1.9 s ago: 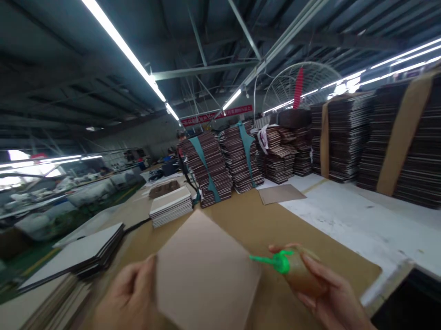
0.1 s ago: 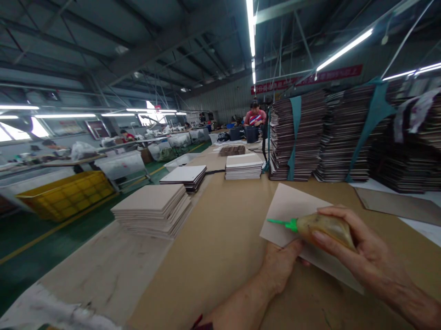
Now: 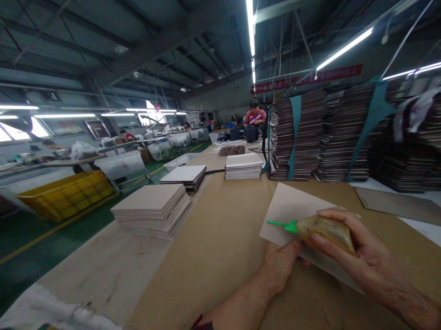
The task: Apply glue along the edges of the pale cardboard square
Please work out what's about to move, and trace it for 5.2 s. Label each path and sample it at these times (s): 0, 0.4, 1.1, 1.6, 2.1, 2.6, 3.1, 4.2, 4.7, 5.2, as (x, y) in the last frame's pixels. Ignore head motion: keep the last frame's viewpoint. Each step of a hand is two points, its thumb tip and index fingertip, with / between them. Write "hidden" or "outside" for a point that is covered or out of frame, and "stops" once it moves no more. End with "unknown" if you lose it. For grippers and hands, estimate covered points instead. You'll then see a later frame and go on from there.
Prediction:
glue bottle with green nozzle: (321, 233) (320, 238) (329, 233) (328, 235) (323, 234) (344, 196) (337, 202) (366, 200) (373, 202) (397, 215)
left hand: (307, 239)/(305, 232) (310, 242)/(308, 236) (310, 247)/(306, 237) (308, 246)/(307, 242) (306, 243)/(304, 239) (305, 245)/(305, 246) (305, 246)/(305, 245) (308, 247)/(303, 259) (308, 246)/(302, 255) (304, 243)/(299, 240)
right hand: (316, 234)/(317, 220) (315, 240)/(314, 226) (322, 234)/(325, 217) (322, 234)/(322, 217) (319, 234)/(318, 220) (337, 196)/(347, 184) (330, 198)/(336, 187) (351, 195)/(358, 186) (363, 200)/(368, 191) (382, 209)/(386, 202)

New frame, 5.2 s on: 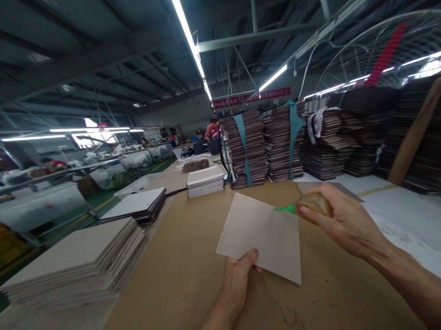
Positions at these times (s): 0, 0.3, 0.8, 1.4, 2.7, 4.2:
pale cardboard square: (262, 235) (262, 236) (260, 234) (258, 233) (254, 229) (252, 228)
glue bottle with green nozzle: (311, 207) (312, 207) (329, 213) (336, 220) (342, 245) (342, 270)
left hand: (258, 251)/(256, 248) (257, 251)/(256, 248) (257, 250)/(254, 250) (256, 249)/(250, 245) (251, 244)/(245, 243) (249, 243)/(244, 244)
right hand: (300, 205)/(305, 197) (305, 208)/(309, 199) (318, 211)/(322, 205) (326, 217)/(330, 212) (337, 240)/(340, 232) (333, 272)/(329, 252)

